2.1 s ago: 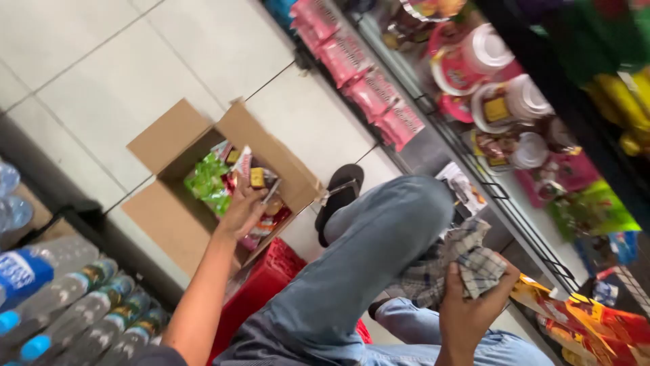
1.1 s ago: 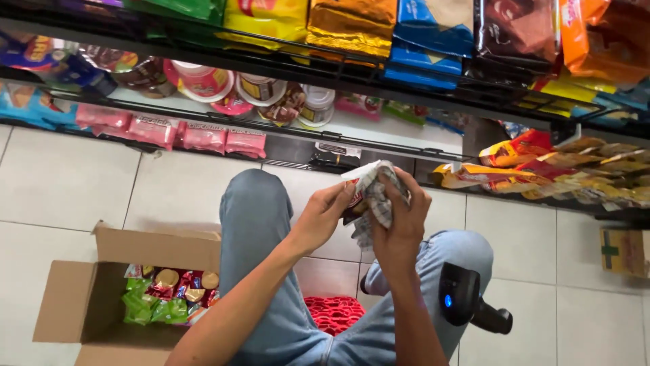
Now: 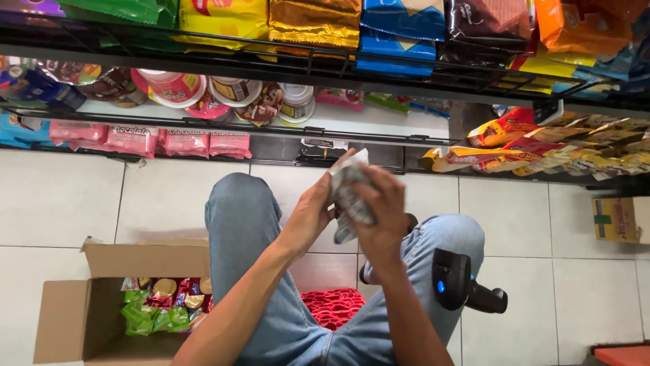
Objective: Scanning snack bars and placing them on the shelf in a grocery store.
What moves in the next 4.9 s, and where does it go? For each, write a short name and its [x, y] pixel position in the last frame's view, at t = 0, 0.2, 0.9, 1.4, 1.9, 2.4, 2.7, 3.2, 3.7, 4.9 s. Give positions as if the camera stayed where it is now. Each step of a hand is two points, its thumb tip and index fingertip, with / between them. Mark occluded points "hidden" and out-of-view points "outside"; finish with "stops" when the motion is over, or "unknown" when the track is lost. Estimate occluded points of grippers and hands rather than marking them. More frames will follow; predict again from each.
white and brown Superco snack packet: [344, 178] [345, 193] [346, 195] [333, 183] [311, 174] [331, 187] [310, 191] [313, 214] [311, 220] [156, 193]
checkered cloth: [353, 199] [361, 195] [369, 197] [362, 204] [362, 209] [366, 209] [368, 214] [336, 215] [333, 218] [273, 232]
left hand: [324, 176]/[349, 157] [332, 180]/[354, 160] [326, 179]/[351, 160] [308, 176]/[333, 170] [298, 170]/[311, 159] [310, 176]/[334, 174] [289, 169]/[310, 166] [309, 173]/[346, 168] [312, 177]/[350, 172] [49, 187]/[144, 130]
right hand: [344, 205]/[352, 184] [352, 203]/[366, 178] [355, 207]/[367, 180] [348, 217]/[352, 190] [352, 221]/[354, 196] [356, 205]/[367, 181] [362, 206]/[372, 183] [324, 227]/[326, 197] [323, 237]/[322, 202] [241, 278]/[240, 237]

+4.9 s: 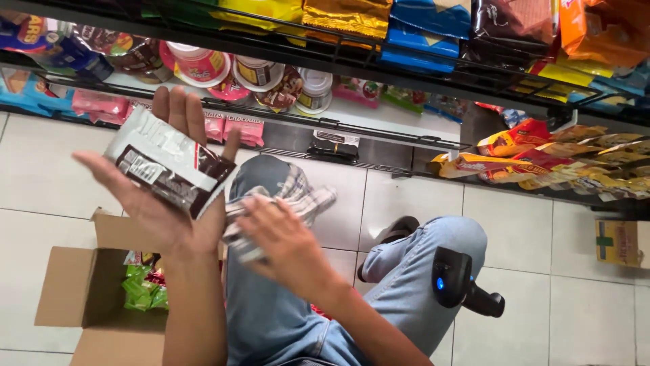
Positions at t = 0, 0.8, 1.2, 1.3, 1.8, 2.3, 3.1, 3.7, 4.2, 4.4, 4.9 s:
white and brown Superco snack packet: [168, 163] [356, 200] [361, 214] [362, 213] [356, 200] [525, 127] outside outside outside outside outside
checkered cloth: [279, 211] [243, 227] stops
black barcode scanner: [462, 284] [443, 270] [390, 275] [390, 269] [454, 268] [432, 288] hidden hidden hidden hidden hidden
left hand: [65, 148]/[159, 99] [319, 162]/[385, 172] [339, 171]/[397, 199] [340, 172]/[396, 199] [348, 180]/[383, 173] [528, 148]/[526, 121] unknown
right hand: [245, 256]/[247, 214] [427, 289]/[449, 273] [407, 292]/[406, 260] [408, 286]/[406, 255] [449, 294]/[469, 258] [436, 310]/[446, 275] outside outside outside outside outside

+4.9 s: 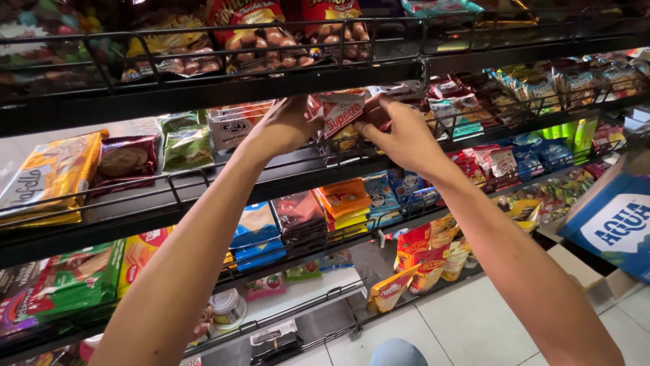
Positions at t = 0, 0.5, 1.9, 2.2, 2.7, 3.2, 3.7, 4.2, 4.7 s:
left hand: [323, 124]/[315, 101] [314, 93]/[323, 98] [343, 127]/[331, 102] [342, 117]/[323, 98] outside/[99, 361] outside outside outside outside
right hand: [359, 127]/[360, 114] [356, 126]/[358, 105] [367, 189]/[361, 163] [364, 208]/[360, 181] outside outside outside outside outside

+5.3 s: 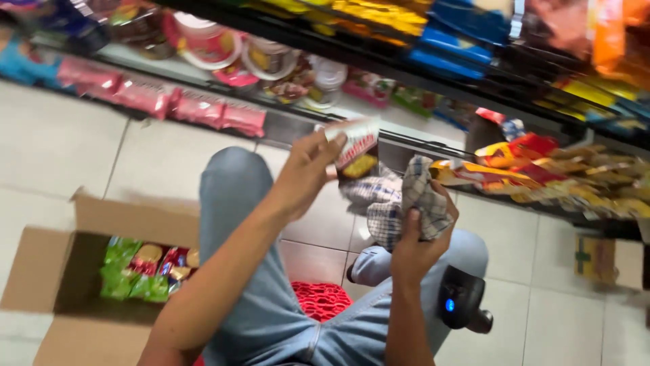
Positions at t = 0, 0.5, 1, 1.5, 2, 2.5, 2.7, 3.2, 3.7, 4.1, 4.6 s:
white and brown Superco snack packet: [355, 150] [381, 166] [366, 160] [357, 164] [345, 159] [334, 175] [331, 183] [342, 194] [350, 198] [334, 173] [351, 186]
checkered cloth: [404, 203] [381, 191] [374, 186] [379, 189] [373, 192] [370, 210] [368, 206] [370, 196] [386, 188] [365, 202] [382, 202]
left hand: [339, 139]/[352, 132] [357, 160]/[383, 156] [347, 154]/[370, 144] [338, 150]/[362, 142] [324, 138]/[348, 128] [319, 143]/[341, 149] [329, 150]/[347, 152] [344, 155]/[378, 160] [346, 156]/[384, 166] [312, 137]/[363, 145] [365, 166]/[381, 153]
right hand: [412, 209]/[433, 188] [367, 211]/[377, 178] [359, 211]/[371, 176] [360, 214]/[368, 180] [363, 220]/[363, 190] [363, 231]/[364, 199] [361, 227]/[365, 193] [352, 221]/[362, 189] [360, 212]/[372, 179] [346, 231]/[346, 200] [367, 209]/[379, 182]

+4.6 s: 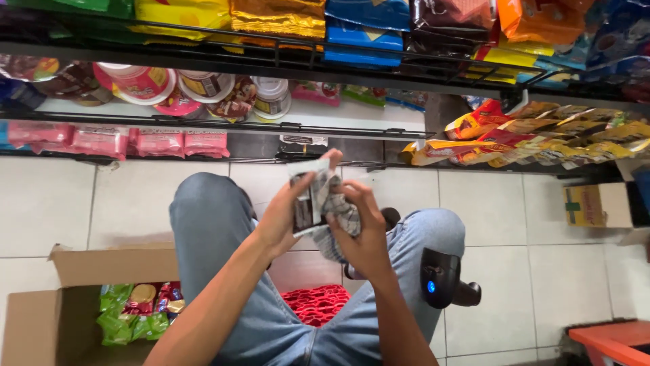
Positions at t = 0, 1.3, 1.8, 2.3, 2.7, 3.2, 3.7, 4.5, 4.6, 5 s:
white and brown Superco snack packet: [309, 199] [340, 189] [357, 221] [349, 209] [388, 213] outside hidden outside outside outside
checkered cloth: [336, 213] [218, 258] stops
black barcode scanner: [446, 282] [446, 282] [405, 278] [435, 270] [427, 286] [487, 323] stops
left hand: [318, 176]/[336, 157] [302, 148]/[357, 157] [344, 175]/[379, 200] [344, 184]/[374, 192] [373, 184]/[380, 176] outside outside outside outside outside
right hand: [332, 217]/[338, 188] [420, 324]/[455, 271] [403, 297]/[414, 276] [426, 297]/[448, 266] [420, 323]/[442, 274] [639, 254]/outside unknown

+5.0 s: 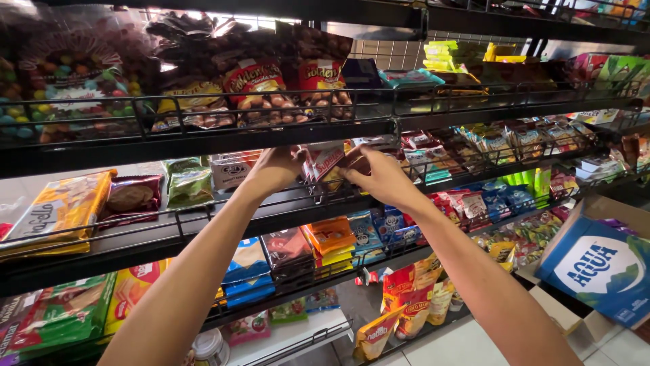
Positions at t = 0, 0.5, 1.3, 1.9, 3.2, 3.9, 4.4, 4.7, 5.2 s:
left hand: [307, 154]/[297, 155] [298, 158]/[289, 154] outside outside outside outside outside outside outside/[249, 349]
right hand: [340, 172]/[347, 163] [352, 181]/[360, 154] outside outside outside outside outside outside/[247, 364] outside

